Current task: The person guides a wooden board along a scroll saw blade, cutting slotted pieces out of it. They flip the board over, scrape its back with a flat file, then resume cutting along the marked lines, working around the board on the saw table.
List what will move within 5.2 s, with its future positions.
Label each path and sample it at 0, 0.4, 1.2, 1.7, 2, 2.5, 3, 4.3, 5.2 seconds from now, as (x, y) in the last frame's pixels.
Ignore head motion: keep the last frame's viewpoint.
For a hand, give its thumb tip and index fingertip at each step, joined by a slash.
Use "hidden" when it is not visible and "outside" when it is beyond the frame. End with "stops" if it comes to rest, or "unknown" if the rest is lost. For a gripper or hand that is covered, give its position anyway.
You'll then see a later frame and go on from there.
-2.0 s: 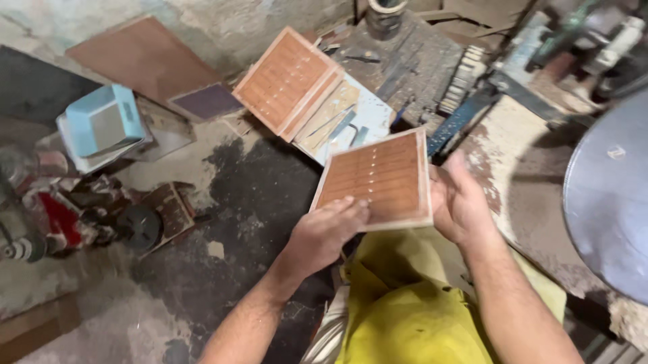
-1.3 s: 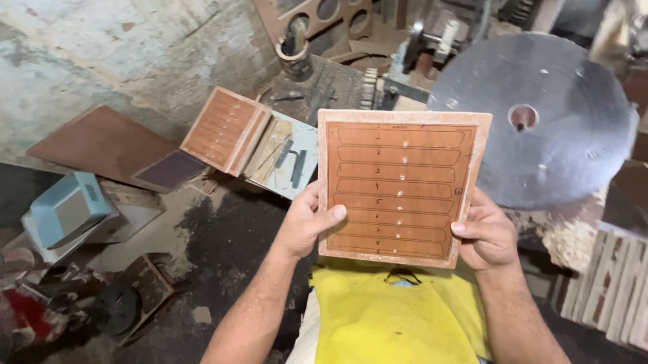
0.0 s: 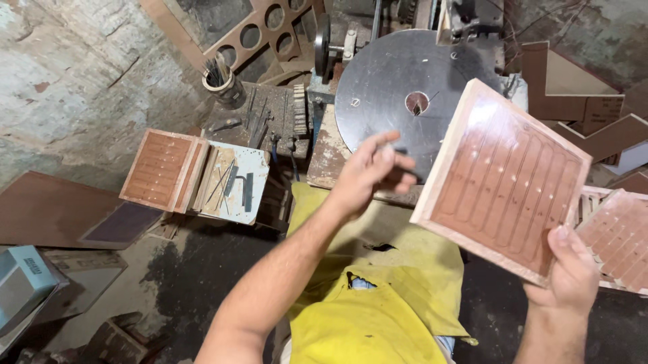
square wooden board with numbered slot outlines: (504, 183) (483, 139) (482, 114) (493, 117) (492, 117) (493, 118) (460, 131) stops
left hand: (389, 150)/(395, 136) (403, 71)/(435, 95) (446, 81)/(458, 88) (426, 90)/(440, 96) (425, 89)/(438, 95) (426, 93)/(440, 100) (397, 117)/(388, 102) (442, 104)/(441, 75) (404, 109)/(414, 83)
right hand: (557, 235)/(543, 214) (543, 175)/(526, 164) (522, 166)/(516, 158) (557, 152)/(539, 141) (555, 147)/(539, 137) (557, 150)/(540, 139) (504, 151)/(511, 137) (449, 106)/(450, 96) outside/(463, 0)

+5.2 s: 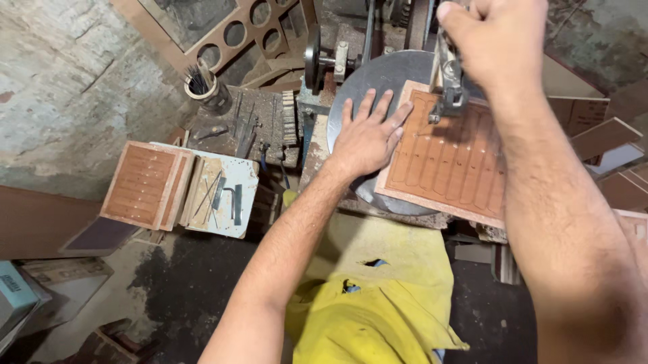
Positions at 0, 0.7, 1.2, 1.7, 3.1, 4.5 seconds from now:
square wooden board with numbered slot outlines: (453, 155) (456, 154) (458, 155) (458, 157) (461, 143) (461, 140)
right hand: (443, 0)/(464, 35) (473, 144)/(469, 148) (467, 133)/(465, 134) (534, 177)/(520, 154) (461, 213)/(508, 143) (459, 208)/(503, 143)

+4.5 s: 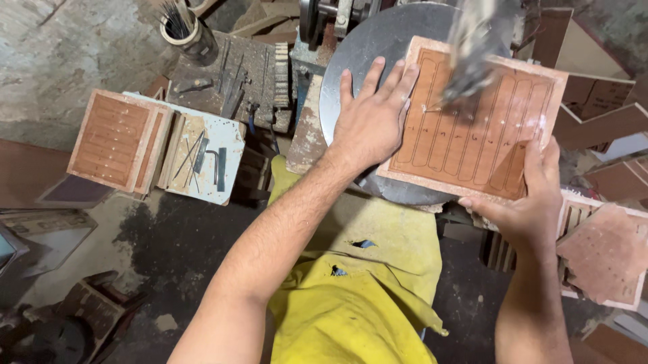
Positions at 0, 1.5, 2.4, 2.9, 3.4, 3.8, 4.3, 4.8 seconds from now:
square wooden board with numbered slot outlines: (473, 122) (476, 118) (479, 107) (482, 103) (483, 98) (484, 94) (486, 88) (486, 84)
left hand: (403, 105)/(412, 66) (403, 114)/(406, 77) (405, 103)/(408, 65) (406, 100)/(410, 60) (408, 93)/(411, 56) (409, 89)/(413, 52) (410, 85)/(416, 46) (399, 84)/(414, 42)
right hand: (459, 199)/(521, 130) (458, 194)/(516, 131) (460, 186)/(526, 127) (462, 181)/(525, 124) (463, 177)/(524, 114) (466, 173)/(529, 109) (467, 169)/(533, 106) (465, 162)/(529, 99)

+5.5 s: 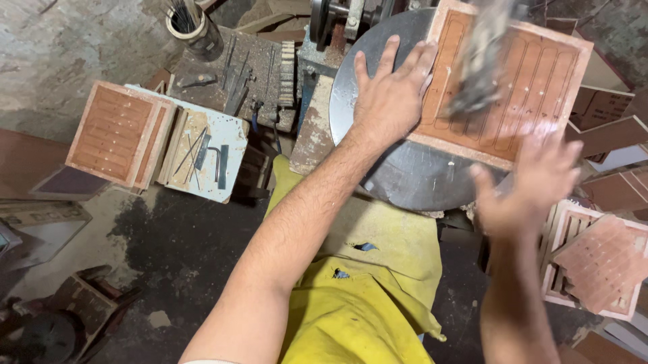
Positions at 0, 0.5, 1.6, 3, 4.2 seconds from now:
square wooden board with numbered slot outlines: (501, 84) (503, 90) (476, 63) (430, 49) (411, 47)
left hand: (423, 79)/(430, 42) (426, 77)/(431, 41) (410, 89)/(422, 51) (403, 111)/(419, 75) (407, 112)/(415, 74)
right hand: (468, 173)/(531, 132) (413, 188)/(462, 147) (437, 171)/(472, 129) (433, 147)/(457, 105) (440, 136)/(462, 102)

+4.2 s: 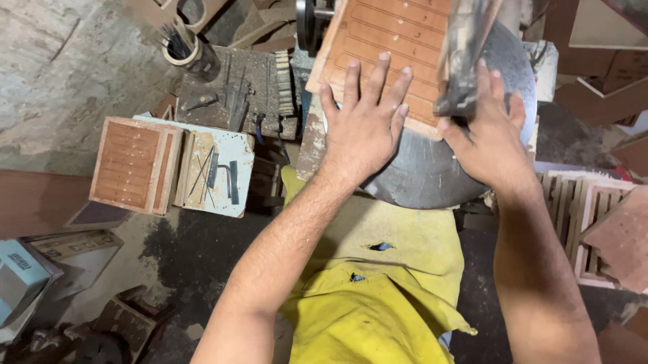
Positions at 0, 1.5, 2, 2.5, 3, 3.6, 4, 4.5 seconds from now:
square wooden board with numbered slot outlines: (400, 42) (351, 96) (351, 131) (358, 153) (361, 152) (364, 151) stops
left hand: (403, 109)/(407, 70) (314, 148)/(309, 147) (345, 202)/(341, 199) (355, 229)/(349, 206) (295, 181)/(295, 168) (304, 170)/(302, 159) (304, 169)/(302, 158) (305, 165)/(302, 155)
right hand: (443, 128)/(462, 89) (452, 112)/(471, 66) (447, 107)/(452, 92) (447, 95)/(467, 41) (446, 100)/(468, 47) (437, 167)/(453, 104) (435, 174)/(447, 103) (434, 172)/(453, 98)

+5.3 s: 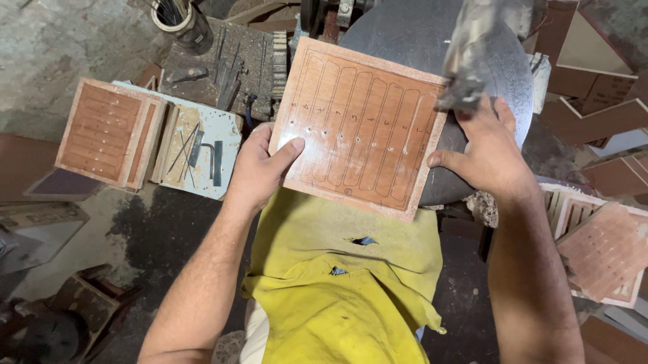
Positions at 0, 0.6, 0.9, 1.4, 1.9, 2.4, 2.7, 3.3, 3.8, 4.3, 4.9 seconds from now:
square wooden board with numbered slot outlines: (359, 128) (361, 123) (363, 119) (358, 122) (359, 115) (365, 113) (364, 113) (368, 108) (366, 103) (366, 99) (369, 95)
left hand: (300, 141)/(296, 132) (301, 136)/(298, 125) (302, 133)/(298, 122) (299, 134)/(296, 118) (299, 124)/(298, 112) (302, 126)/(298, 114) (303, 129)/(301, 116) (306, 122)/(303, 110) (306, 116)/(303, 104) (308, 112)/(307, 101) (310, 107)/(307, 98)
right hand: (428, 163)/(446, 96) (429, 156)/(452, 93) (431, 152)/(450, 95) (427, 164)/(451, 94) (427, 154)/(452, 91) (431, 153)/(452, 92) (433, 149)/(454, 88) (435, 145)/(448, 88) (436, 139)/(450, 78) (438, 132)/(453, 74) (438, 125)/(453, 68)

